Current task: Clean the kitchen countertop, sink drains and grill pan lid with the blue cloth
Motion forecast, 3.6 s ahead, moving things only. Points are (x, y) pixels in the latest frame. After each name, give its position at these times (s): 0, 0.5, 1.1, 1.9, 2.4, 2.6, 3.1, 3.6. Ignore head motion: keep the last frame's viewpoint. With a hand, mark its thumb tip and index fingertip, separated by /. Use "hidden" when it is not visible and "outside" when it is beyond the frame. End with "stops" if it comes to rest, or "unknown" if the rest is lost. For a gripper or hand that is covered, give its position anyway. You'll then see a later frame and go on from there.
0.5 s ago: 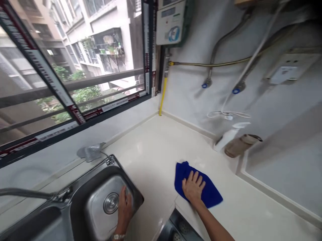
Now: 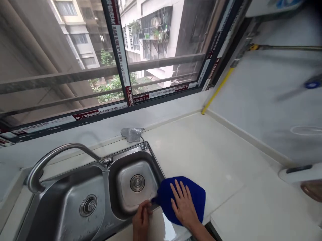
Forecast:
blue cloth: (182, 199) (185, 193) (161, 150) (223, 146) (229, 137) (219, 128) (191, 124) (161, 136)
left hand: (146, 207)/(148, 202) (154, 175)/(156, 173) (149, 155)/(147, 155) (161, 146)/(158, 144) (160, 147)/(158, 145) (160, 148)/(158, 145) stops
right hand: (174, 199)/(171, 185) (186, 194)/(179, 179) (160, 152)/(151, 144) (219, 143)/(222, 138) (222, 132)/(232, 132) (211, 124)/(219, 123) (182, 121)/(188, 118) (154, 137)/(155, 128)

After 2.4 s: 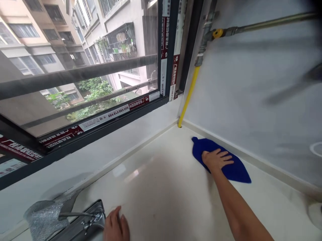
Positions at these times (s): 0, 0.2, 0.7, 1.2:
blue cloth: (220, 159) (203, 147) (168, 148) (126, 184)
right hand: (208, 154)/(221, 150) (193, 143)/(202, 139) (155, 146)/(163, 140) (113, 192)/(115, 173)

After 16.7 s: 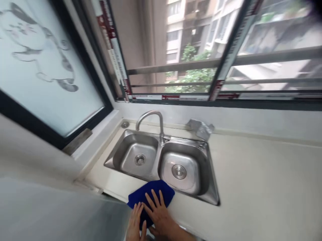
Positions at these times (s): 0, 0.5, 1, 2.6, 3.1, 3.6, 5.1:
blue cloth: (150, 199) (202, 204) (218, 191) (257, 201) (276, 221) (277, 221) (270, 219)
left hand: (142, 223)/(142, 208) (188, 218)/(199, 209) (212, 205)/(212, 191) (195, 179)/(197, 179) (181, 170)/(180, 167) (182, 174)/(181, 171) (181, 170)/(179, 167)
right hand: (149, 232)/(141, 203) (205, 232)/(196, 204) (218, 205)/(208, 190) (251, 205)/(253, 192) (267, 222)/(277, 212) (269, 222)/(280, 211) (257, 217)/(268, 207)

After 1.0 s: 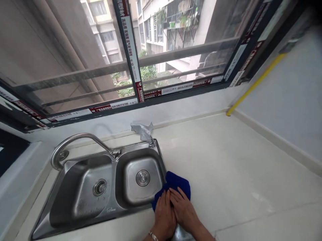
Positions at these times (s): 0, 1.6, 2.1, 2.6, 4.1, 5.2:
blue cloth: (173, 191) (198, 183) (211, 194) (211, 195) (208, 196) (232, 218)
round metal drain strainer: (143, 177) (143, 177) (144, 178) (146, 184) (144, 178) (145, 177)
left hand: (171, 210)/(169, 193) (154, 187)/(156, 185) (145, 179)/(144, 175) (146, 185)/(144, 181) (144, 180)/(142, 177) (145, 178)/(145, 174)
right hand: (175, 207)/(165, 195) (196, 190)/(194, 176) (207, 200)/(210, 186) (208, 199)/(211, 184) (201, 198)/(204, 184) (224, 222)/(230, 208)

